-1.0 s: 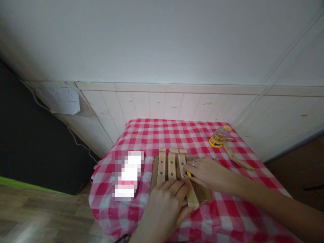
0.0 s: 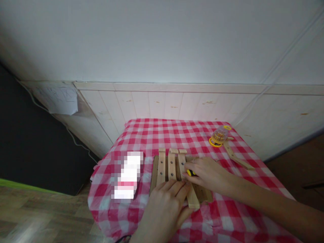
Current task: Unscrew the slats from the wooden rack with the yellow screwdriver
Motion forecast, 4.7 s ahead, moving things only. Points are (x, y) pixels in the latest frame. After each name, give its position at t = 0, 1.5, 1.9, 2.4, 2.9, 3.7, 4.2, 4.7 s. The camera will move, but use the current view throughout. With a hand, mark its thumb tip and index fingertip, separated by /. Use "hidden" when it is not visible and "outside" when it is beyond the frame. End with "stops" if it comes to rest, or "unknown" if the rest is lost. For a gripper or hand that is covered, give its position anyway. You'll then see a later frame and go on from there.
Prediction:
yellow and black screwdriver: (191, 173) (210, 155) (208, 152) (191, 152) stops
left hand: (193, 208)/(192, 188) (186, 205)/(191, 188) (187, 206)/(191, 188) (188, 205)/(190, 186) (190, 207)/(190, 186) (192, 208)/(191, 187) stops
right hand: (185, 172)/(187, 173) (206, 155)/(205, 155) (206, 151)/(192, 146) (192, 150)/(186, 149) (191, 150)/(185, 150) (195, 149)/(189, 147) (196, 150)/(189, 147) (193, 150)/(186, 148)

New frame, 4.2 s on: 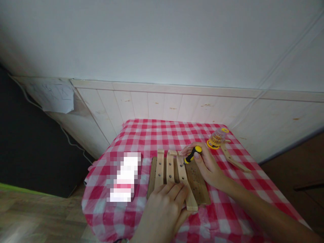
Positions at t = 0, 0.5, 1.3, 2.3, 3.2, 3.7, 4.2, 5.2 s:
yellow and black screwdriver: (192, 155) (190, 155) (190, 156) (187, 155) stops
left hand: (191, 210)/(189, 189) (191, 211)/(190, 189) (190, 208)/(190, 189) (188, 209)/(190, 189) (185, 205)/(187, 187) (189, 205)/(190, 188) (188, 207)/(189, 187) (191, 205)/(189, 188)
right hand: (195, 153)/(189, 149) (192, 152)/(186, 150) (191, 155)/(183, 151) (187, 150)/(182, 149) (185, 148)/(175, 142) (186, 150)/(176, 144) (183, 153)/(182, 152) (187, 152)/(179, 143)

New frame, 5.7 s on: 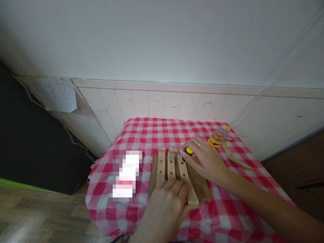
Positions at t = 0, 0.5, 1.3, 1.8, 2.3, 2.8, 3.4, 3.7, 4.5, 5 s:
yellow and black screwdriver: (187, 153) (186, 153) (189, 157) (191, 155) (188, 154) (186, 155) (186, 155) (190, 156) (195, 148) hidden
left hand: (189, 204)/(190, 185) (189, 205)/(190, 185) (189, 204)/(189, 185) (188, 204)/(190, 186) (188, 204)/(190, 186) (189, 202)/(191, 187) (191, 203)/(191, 188) (192, 205)/(191, 188) (199, 212)/(192, 189) (199, 212)/(192, 188)
right hand: (181, 152)/(183, 153) (188, 150)/(181, 147) (189, 152)/(183, 157) (189, 146)/(183, 143) (192, 151)/(185, 148) (187, 149)/(178, 144) (188, 151)/(181, 151) (186, 152)/(186, 154) (200, 145)/(193, 140) (193, 149)/(188, 143)

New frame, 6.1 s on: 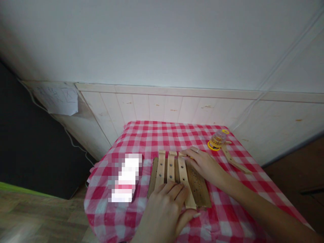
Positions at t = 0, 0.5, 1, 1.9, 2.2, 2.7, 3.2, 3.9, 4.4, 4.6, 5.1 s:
yellow and black screwdriver: hidden (193, 158) (207, 146) (190, 151) (189, 156) (190, 154) (187, 158) (187, 159) (186, 158) (187, 157) (189, 158)
left hand: (198, 213)/(190, 192) (197, 209)/(186, 179) (188, 195)/(188, 179) (184, 192)/(187, 179) (185, 193)/(187, 178) (189, 195)/(187, 177) (187, 194)/(187, 176) (190, 187)/(186, 173) (189, 191)/(186, 178) (188, 192)/(186, 179) (188, 194)/(187, 177)
right hand: (185, 155)/(180, 156) (183, 155)/(181, 157) (201, 141)/(195, 136) (194, 150)/(186, 147) (192, 155)/(183, 149) (194, 150)/(191, 143) (190, 155)/(188, 151) (192, 158)/(187, 151) (193, 157)/(185, 154) (192, 158)/(188, 153) (192, 155)/(188, 152)

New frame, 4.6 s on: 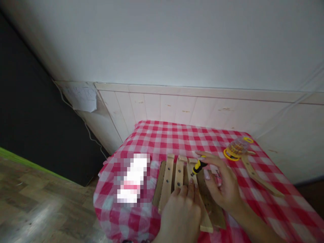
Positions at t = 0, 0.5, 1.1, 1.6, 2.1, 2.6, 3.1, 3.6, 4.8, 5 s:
yellow and black screwdriver: (198, 167) (202, 169) (202, 168) (204, 170) (203, 166) (206, 166) (207, 167) (208, 168) (202, 168) (201, 168)
right hand: (205, 168)/(201, 162) (205, 165)/(200, 161) (203, 166)/(200, 162) (206, 168)/(198, 161) (209, 164)/(200, 150) (202, 165)/(202, 160) (209, 168)/(204, 150) (211, 167)/(204, 155) (203, 161)/(196, 159) (202, 163)/(194, 161)

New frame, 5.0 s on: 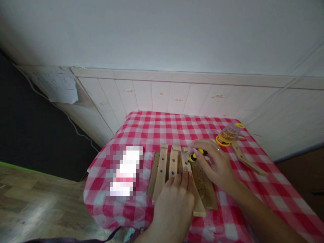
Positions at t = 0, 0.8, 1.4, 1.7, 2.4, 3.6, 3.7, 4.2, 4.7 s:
right hand: (196, 150)/(189, 149) (193, 150)/(191, 148) (199, 156)/(187, 152) (194, 154)/(191, 151) (195, 154)/(187, 151) (197, 154)/(185, 151) (198, 155)/(184, 152) (192, 150)/(202, 152) (199, 151)/(186, 142)

